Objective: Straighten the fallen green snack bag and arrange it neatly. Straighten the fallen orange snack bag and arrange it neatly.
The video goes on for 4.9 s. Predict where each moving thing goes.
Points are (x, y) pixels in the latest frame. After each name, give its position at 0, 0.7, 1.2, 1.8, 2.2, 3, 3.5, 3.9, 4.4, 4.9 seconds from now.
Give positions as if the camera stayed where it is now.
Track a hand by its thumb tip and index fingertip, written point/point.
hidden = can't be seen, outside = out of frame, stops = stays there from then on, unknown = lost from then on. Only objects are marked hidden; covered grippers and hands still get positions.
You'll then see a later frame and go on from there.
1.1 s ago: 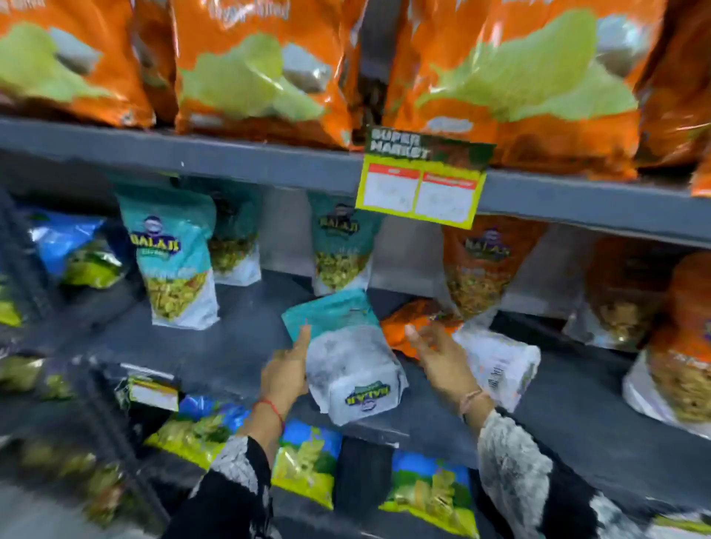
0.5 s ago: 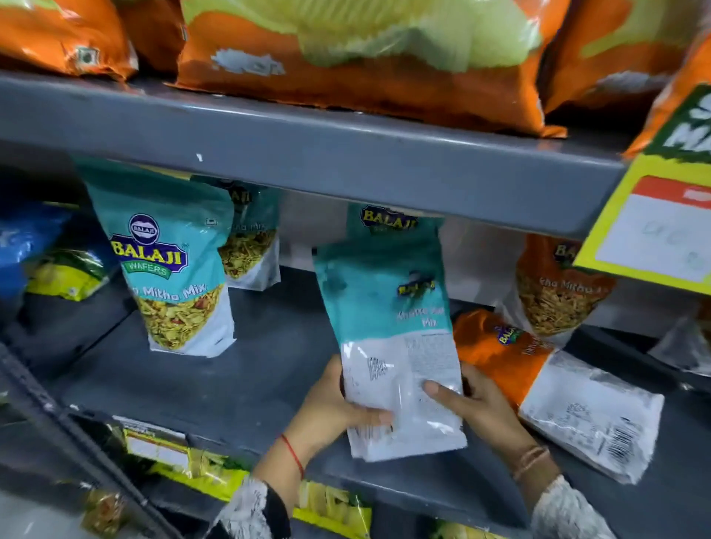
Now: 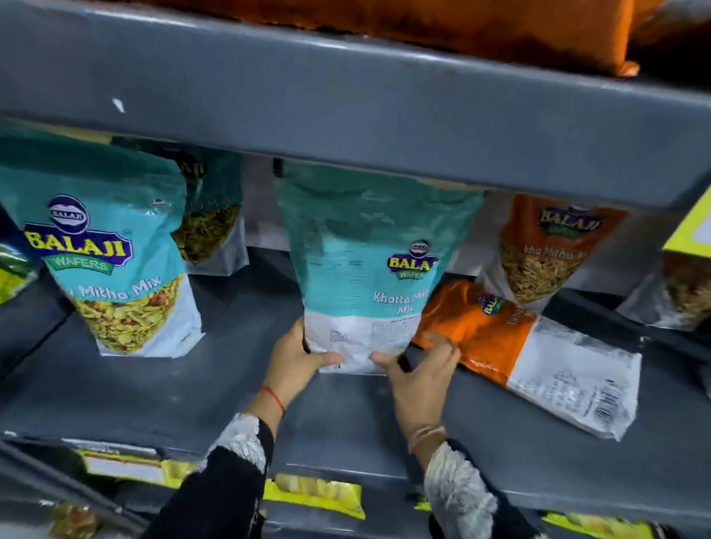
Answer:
teal Balaji Khatta Mitha snack bag: (367, 270) (365, 268) (357, 286) stops
orange Balaji Tikha Mitha snack bag: (528, 353) (528, 353) (528, 353) (531, 382) (552, 311) (558, 302) (563, 314) (607, 371) (617, 371) (644, 390)
left hand: (343, 359)/(328, 318) (339, 365)/(312, 320) (313, 371)/(294, 344) (647, 448)/(594, 407) (565, 372)/(530, 328) (576, 396)/(529, 331) (547, 430)/(512, 359) (569, 490)/(535, 415) (581, 502)/(535, 419) outside/(710, 360)
right hand: (373, 356)/(414, 336) (370, 357)/(383, 319) (451, 362)/(465, 318) (594, 379)/(571, 368) (585, 361)/(602, 334) (581, 387)/(574, 346) (580, 432)/(592, 369) (607, 493)/(627, 426) (642, 516)/(665, 423) outside

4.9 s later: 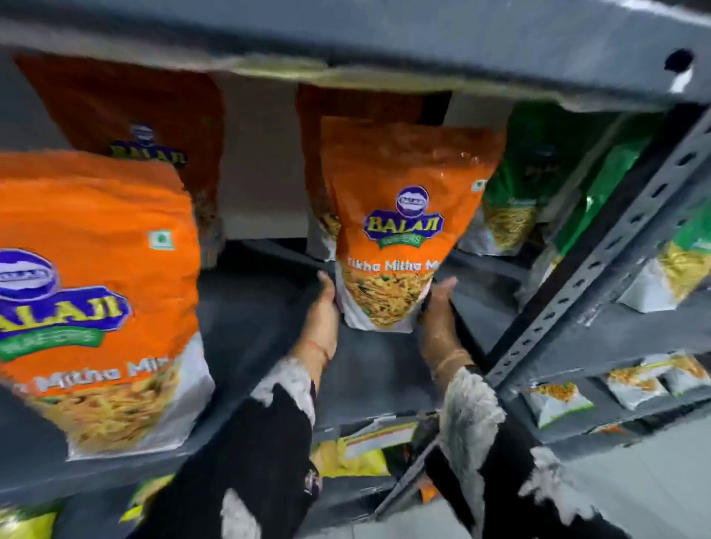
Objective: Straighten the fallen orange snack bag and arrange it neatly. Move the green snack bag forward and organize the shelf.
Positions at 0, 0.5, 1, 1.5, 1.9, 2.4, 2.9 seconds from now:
orange Balaji Tikha Mitha snack bag: (400, 224) (449, 310) (438, 319) hidden hidden hidden hidden
left hand: (329, 270)/(343, 279) (368, 368)/(387, 375) outside/(30, 532) outside outside outside outside
right hand: (444, 275)/(422, 269) (472, 353)/(432, 335) outside/(94, 538) outside outside outside outside

